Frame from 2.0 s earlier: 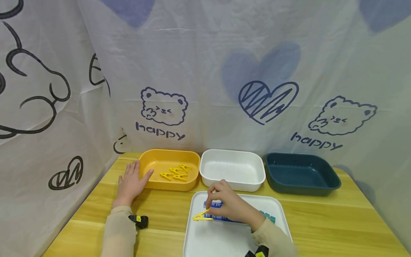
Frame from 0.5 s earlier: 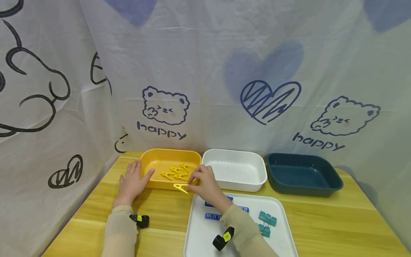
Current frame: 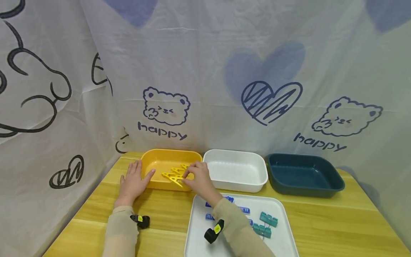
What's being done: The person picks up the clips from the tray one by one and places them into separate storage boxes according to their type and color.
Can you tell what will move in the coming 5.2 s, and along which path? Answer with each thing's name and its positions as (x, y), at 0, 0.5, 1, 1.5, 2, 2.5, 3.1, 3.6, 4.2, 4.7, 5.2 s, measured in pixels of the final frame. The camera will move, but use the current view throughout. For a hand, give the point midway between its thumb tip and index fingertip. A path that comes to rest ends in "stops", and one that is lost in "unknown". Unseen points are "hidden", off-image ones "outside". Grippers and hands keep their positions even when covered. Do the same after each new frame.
yellow clothespin: (177, 180) (172, 176) (169, 173) (168, 167) (169, 164) (170, 167) hidden hidden hidden hidden hidden
right hand: (182, 177) (178, 173) (173, 169) (173, 164) (174, 162) (174, 162) (172, 160) (174, 160) stops

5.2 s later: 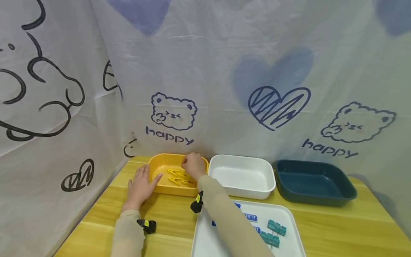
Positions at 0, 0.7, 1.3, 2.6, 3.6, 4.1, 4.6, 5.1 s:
right hand: (182, 163) (189, 163) (196, 164) (223, 174) (237, 192) (241, 198) (245, 205) (249, 212)

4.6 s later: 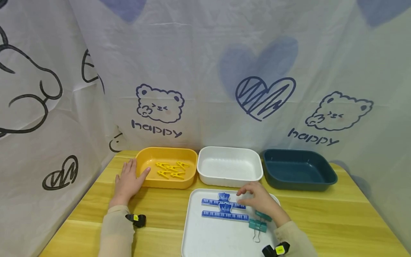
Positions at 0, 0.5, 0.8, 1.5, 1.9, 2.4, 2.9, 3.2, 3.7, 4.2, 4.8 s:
blue piano-key clip: (223, 203) (223, 203) (223, 203) (224, 202) (223, 201) (223, 197) (227, 189) (231, 182) (234, 170) (234, 163) (231, 162)
right hand: (234, 194) (238, 201) (238, 202) (240, 203) (240, 200) (240, 194) (244, 188) (248, 184) (250, 176) (249, 167) (244, 165)

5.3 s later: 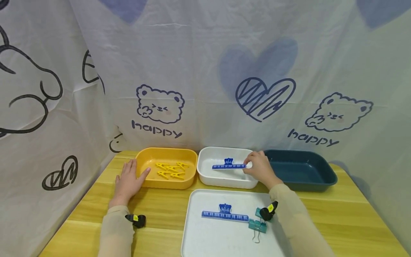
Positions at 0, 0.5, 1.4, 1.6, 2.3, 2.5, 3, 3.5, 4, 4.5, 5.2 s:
right hand: (240, 166) (240, 165) (241, 170) (241, 170) (239, 167) (239, 165) (243, 167) (245, 178) (247, 186) (241, 201) (238, 215)

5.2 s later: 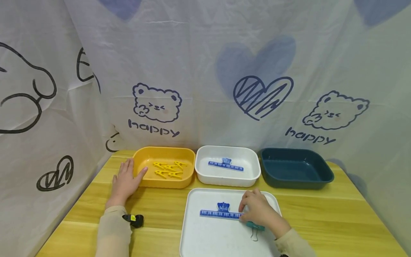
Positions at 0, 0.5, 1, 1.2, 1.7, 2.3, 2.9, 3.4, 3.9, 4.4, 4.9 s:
blue piano-key clip: (223, 213) (223, 214) (222, 212) (221, 211) (222, 207) (228, 196) (232, 188) (234, 182) (231, 174) (228, 170) (224, 171)
right hand: (237, 213) (237, 215) (235, 211) (235, 209) (235, 205) (240, 196) (244, 189) (246, 185) (242, 176) (238, 172) (233, 170)

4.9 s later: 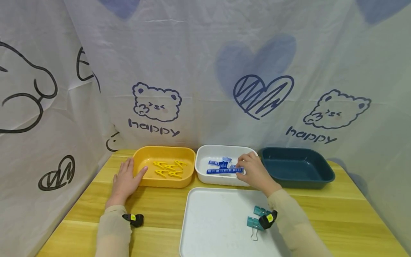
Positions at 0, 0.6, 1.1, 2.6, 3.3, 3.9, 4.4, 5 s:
right hand: (233, 169) (231, 169) (233, 170) (235, 172) (235, 171) (241, 166) (251, 170) (263, 180)

